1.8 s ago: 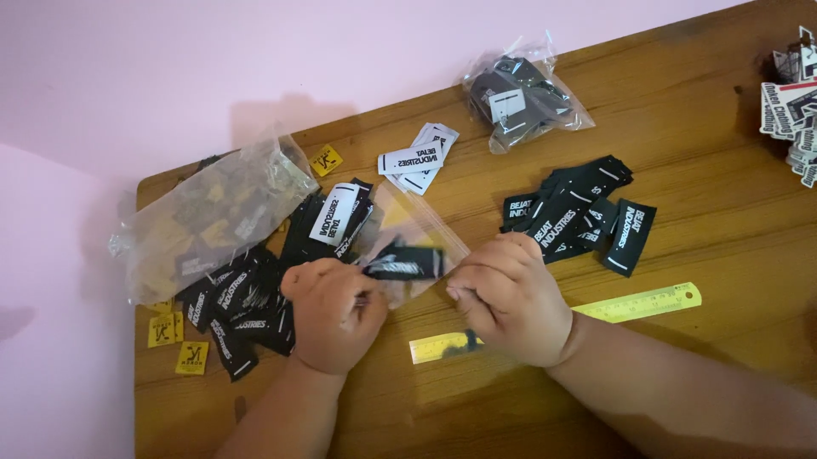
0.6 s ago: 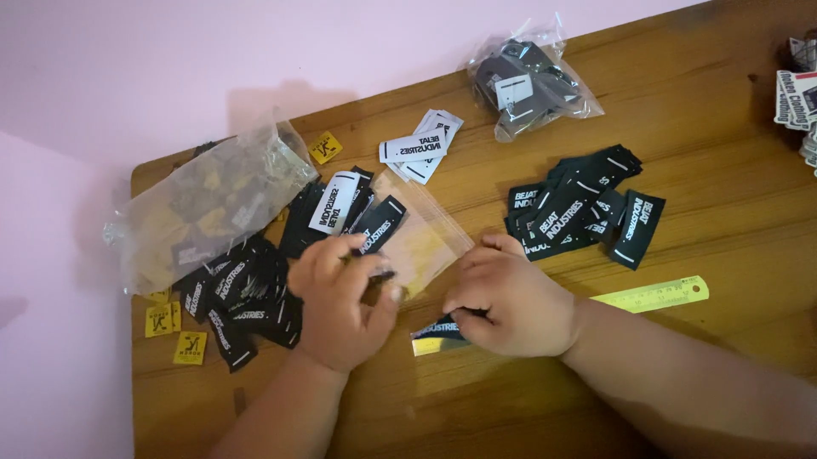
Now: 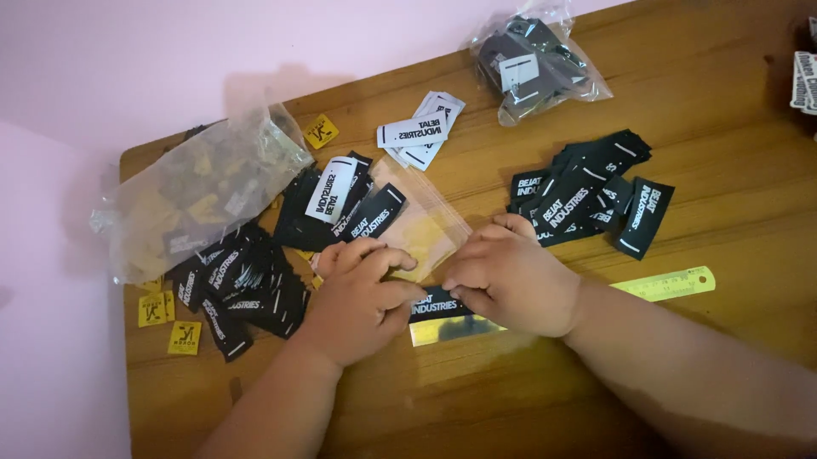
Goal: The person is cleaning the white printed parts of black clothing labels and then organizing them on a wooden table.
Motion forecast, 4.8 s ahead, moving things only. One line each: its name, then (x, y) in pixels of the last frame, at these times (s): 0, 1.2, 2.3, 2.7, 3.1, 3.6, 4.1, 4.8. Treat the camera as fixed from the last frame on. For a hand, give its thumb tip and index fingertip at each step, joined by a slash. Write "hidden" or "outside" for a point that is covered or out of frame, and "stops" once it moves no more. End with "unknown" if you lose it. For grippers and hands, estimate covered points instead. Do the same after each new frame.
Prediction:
left hand: (422, 306)/(421, 294) (416, 323)/(420, 296) (415, 325)/(419, 298) (412, 321)/(419, 300) (411, 318)/(419, 296) (413, 315)/(422, 287) (408, 299)/(407, 286) (427, 300)/(426, 309)
right hand: (456, 294)/(452, 292) (472, 299)/(453, 288) (479, 304)/(453, 290) (480, 303)/(449, 287) (479, 304)/(450, 289) (477, 300)/(453, 294) (459, 288)/(461, 284) (442, 305)/(441, 301)

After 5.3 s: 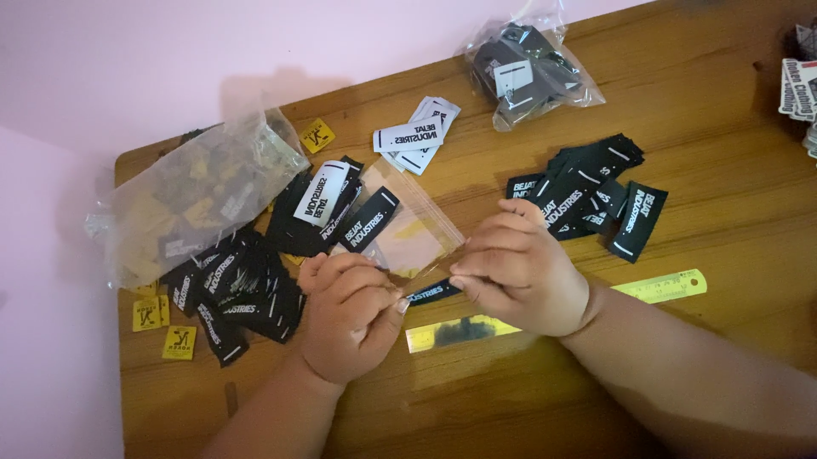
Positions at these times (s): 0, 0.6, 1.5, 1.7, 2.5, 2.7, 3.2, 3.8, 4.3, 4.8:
black clothing label with white print: (429, 292) (429, 291) (431, 330) (435, 331) (422, 293) (424, 295) (428, 309) (427, 310) (418, 302) (428, 289)
left hand: (401, 296)/(397, 306) (421, 311)/(412, 300) (444, 344)/(426, 326) (427, 326)/(426, 329) (386, 290)/(383, 304) (388, 290)/(386, 294) (421, 307)/(418, 314) (424, 309)/(423, 311) (420, 314)/(418, 320) (420, 316)/(417, 313)
right hand: (450, 278)/(454, 274) (453, 287)/(443, 285) (443, 319)/(450, 315) (439, 326)/(436, 315) (450, 283)/(451, 280) (452, 283)/(456, 285) (442, 306)/(442, 306) (443, 304)/(441, 309) (440, 304)/(439, 309) (437, 322)/(443, 301)

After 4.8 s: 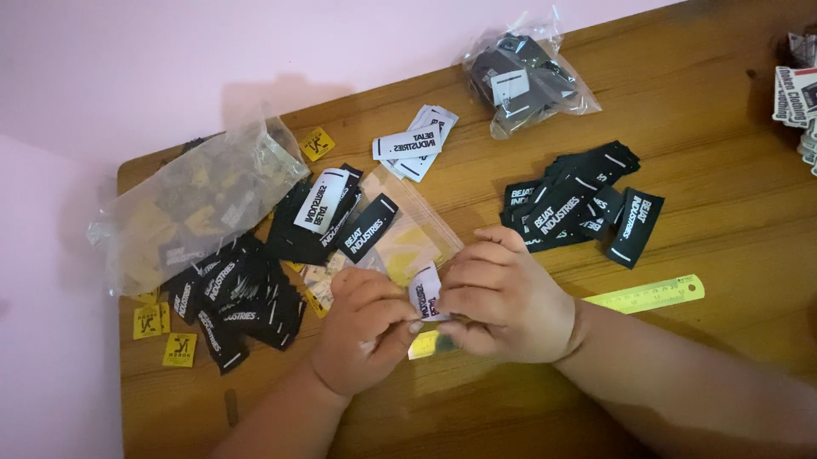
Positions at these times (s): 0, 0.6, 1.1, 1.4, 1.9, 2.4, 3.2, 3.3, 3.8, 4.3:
black clothing label with white print: (426, 295) (430, 323) (418, 311) (407, 301) (407, 297) (431, 317) (423, 294) (416, 294) (426, 317) (429, 321)
left hand: (419, 321)/(416, 319) (431, 327)/(422, 325) (390, 309)/(390, 311) (369, 293)/(369, 297) (368, 285)/(369, 288) (422, 311)/(421, 315) (424, 322)/(419, 329) (425, 323)/(416, 331) (418, 315)/(405, 333) (423, 323)/(422, 325)
right hand: (436, 327)/(441, 307) (444, 306)/(438, 314) (441, 302)/(443, 309) (442, 293)/(454, 302) (442, 292)/(454, 303) (441, 309)/(447, 314) stops

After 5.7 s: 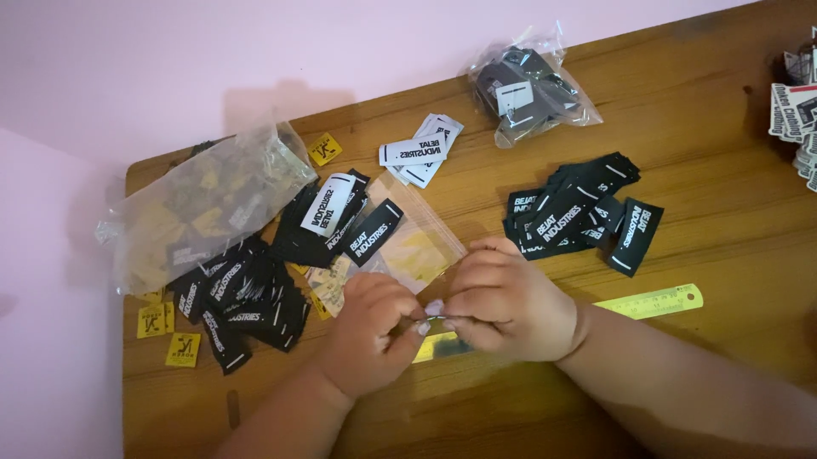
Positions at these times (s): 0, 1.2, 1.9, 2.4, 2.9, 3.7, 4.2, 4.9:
black clothing label with white print: (434, 314) (423, 313) (433, 317) (433, 315) (441, 323) (442, 302) (419, 265) (602, 182)
left hand: (422, 324)/(420, 325) (399, 309)/(397, 313) (420, 312)/(419, 316) (416, 309)/(418, 317) (429, 321)/(422, 332) (415, 315)/(410, 324) (398, 297)/(395, 300) (382, 284)/(372, 258)
right hand: (442, 319)/(445, 315) (444, 306)/(451, 309) (442, 312)/(445, 305) (447, 302)/(451, 301) (448, 309)/(458, 314) (461, 290)/(460, 285) (450, 316)/(440, 297) (459, 276)/(458, 248)

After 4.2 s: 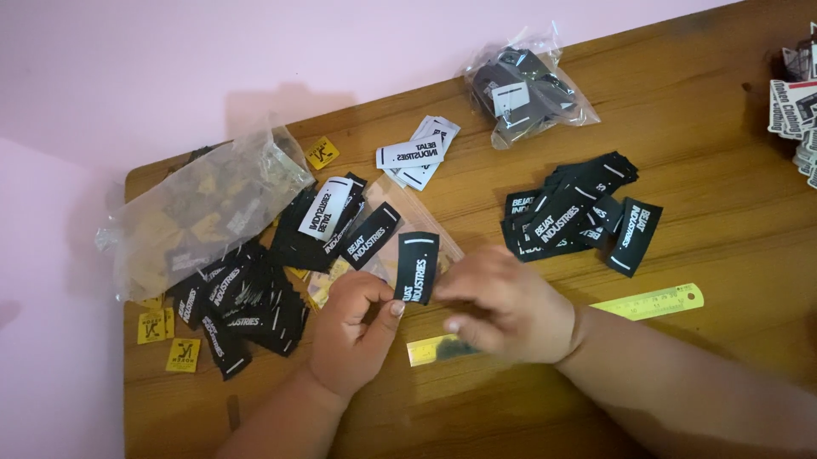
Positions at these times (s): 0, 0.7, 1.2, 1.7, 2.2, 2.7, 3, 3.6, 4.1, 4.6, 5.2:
black clothing label with white print: (416, 269) (595, 181) stops
black clothing label with white print and white back: (325, 209) (325, 209) (342, 211) (354, 216) (350, 214) (352, 223) (340, 217) (398, 292) (412, 286) (405, 355) (449, 407)
shiny metal ruler: (555, 324) (555, 324) (555, 324) (555, 324) (555, 324) (555, 324) (555, 324) (555, 324) (555, 324) (533, 332) (548, 322)
left hand: (396, 302)/(393, 304) (380, 288)/(370, 262) (352, 269)/(344, 250) (339, 251)/(335, 235) (345, 247)/(339, 239) (343, 248)/(335, 252) (333, 250)/(325, 241) (371, 278)/(382, 265) (395, 289)/(384, 301) (381, 332)/(370, 340) (423, 402)/(417, 402)
right hand: (447, 321)/(437, 301) (456, 280)/(455, 252) (439, 313)/(442, 306) (441, 322)/(441, 317) (441, 323)/(439, 317) (438, 328)/(441, 322) (442, 331)/(443, 321) (441, 305)/(437, 272) (432, 343)/(442, 339) (472, 456)/(464, 401) (476, 431)/(452, 381)

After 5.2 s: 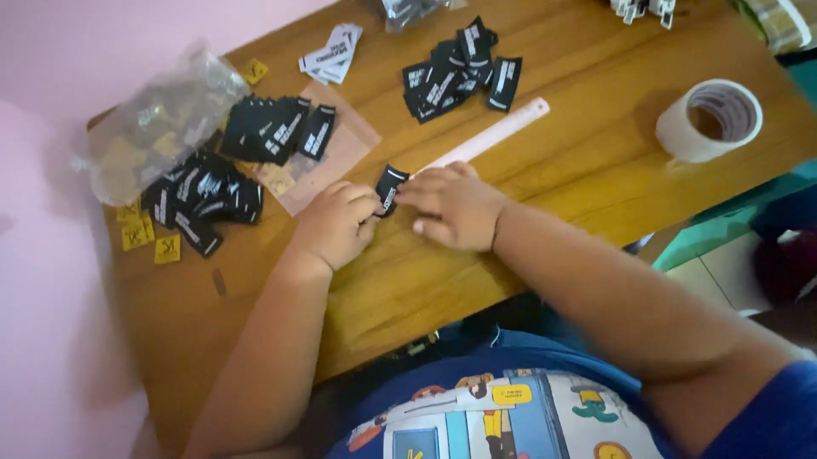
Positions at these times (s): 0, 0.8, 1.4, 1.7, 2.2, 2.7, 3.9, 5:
black clothing label with white print and white back: (388, 191) (399, 192) (396, 193) (400, 190) (399, 193) (416, 216) (419, 231) (426, 240)
shiny metal ruler: (470, 149) (485, 151) (480, 157) (483, 152) (477, 158) (495, 181) (495, 181) (502, 190)
left hand: (374, 217)/(369, 218) (392, 208)/(387, 208) (378, 208)/(381, 193) (381, 205)/(372, 197) (402, 263)/(378, 215) (417, 295)/(402, 247) (412, 292)/(406, 253) (417, 300)/(411, 262)
right hand: (414, 226)/(396, 197) (430, 204)/(413, 187) (427, 196)/(414, 190) (430, 206)/(418, 190) (431, 217)/(423, 190) (444, 260)/(436, 216) (448, 262)/(439, 230) (454, 265)/(446, 238)

